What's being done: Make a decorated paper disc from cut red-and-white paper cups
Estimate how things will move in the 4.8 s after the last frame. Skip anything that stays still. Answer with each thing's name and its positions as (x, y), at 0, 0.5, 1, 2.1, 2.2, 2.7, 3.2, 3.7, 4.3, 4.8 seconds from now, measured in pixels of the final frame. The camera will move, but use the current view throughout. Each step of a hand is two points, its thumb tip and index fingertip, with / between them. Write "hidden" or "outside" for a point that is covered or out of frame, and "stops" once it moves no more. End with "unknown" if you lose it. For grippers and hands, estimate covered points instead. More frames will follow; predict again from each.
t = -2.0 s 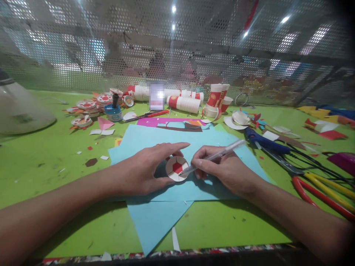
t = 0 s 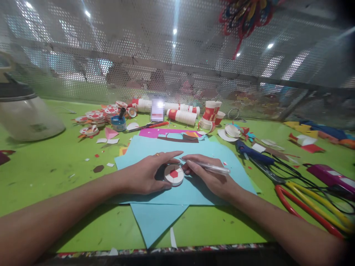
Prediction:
right hand: (189, 163)/(182, 161) (191, 160)/(186, 159) (194, 158)/(190, 167) (189, 167)/(191, 171) stops

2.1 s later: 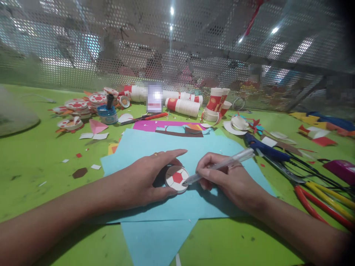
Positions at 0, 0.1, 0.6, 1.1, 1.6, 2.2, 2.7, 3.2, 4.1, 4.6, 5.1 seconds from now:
left hand: (176, 191)/(186, 151) (176, 191)/(186, 151) (177, 191)/(186, 152) (179, 190)/(187, 152) (177, 190)/(187, 152) (178, 191)/(187, 153) (176, 190)/(187, 153) (176, 191)/(187, 154) (179, 191)/(189, 154) (178, 191)/(191, 156) (176, 191)/(192, 157)

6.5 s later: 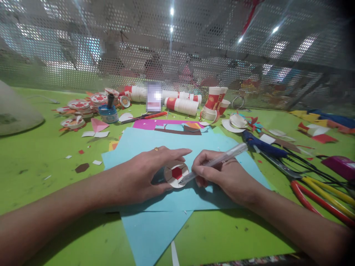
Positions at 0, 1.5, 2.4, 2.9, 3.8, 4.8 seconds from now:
white paper disc with red hexagon: (177, 174) (182, 176) (181, 167) (176, 171) (179, 172) (176, 174)
translucent white pen: (214, 164) (218, 163) (223, 161) (224, 142) (223, 161) (223, 151)
left hand: (176, 184)/(193, 153) (174, 184)/(197, 144) (178, 176)/(190, 141) (175, 183)/(183, 144) (163, 183)/(183, 143) (182, 196)/(181, 145)
right hand: (193, 169)/(198, 175) (189, 165)/(186, 160) (190, 161)/(191, 154) (214, 133)/(203, 148) (200, 155)/(195, 155) (214, 135)/(198, 160)

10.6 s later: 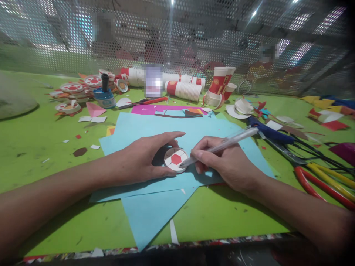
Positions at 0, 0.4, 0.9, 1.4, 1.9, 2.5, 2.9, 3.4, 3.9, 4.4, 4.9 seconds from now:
left hand: (177, 173)/(185, 135) (177, 172)/(185, 135) (176, 172)/(185, 135) (176, 172)/(186, 135) (175, 171)/(187, 135) (174, 172)/(189, 136) (175, 172)/(191, 136) (175, 172)/(193, 138) (175, 171)/(193, 138) (175, 170)/(193, 137) (174, 172)/(189, 131)

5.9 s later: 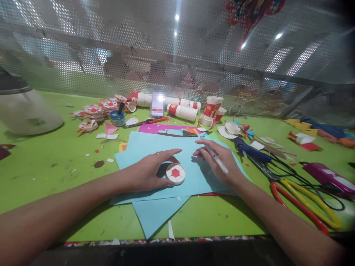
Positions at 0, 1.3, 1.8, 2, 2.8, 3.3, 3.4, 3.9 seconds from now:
translucent white pen: (214, 156) (205, 155) (193, 152) stops
right hand: (200, 149)/(195, 143) (202, 151)/(199, 139) (197, 152)/(197, 144) (199, 153)/(198, 145) (200, 148)/(198, 145) (201, 134)/(198, 141) stops

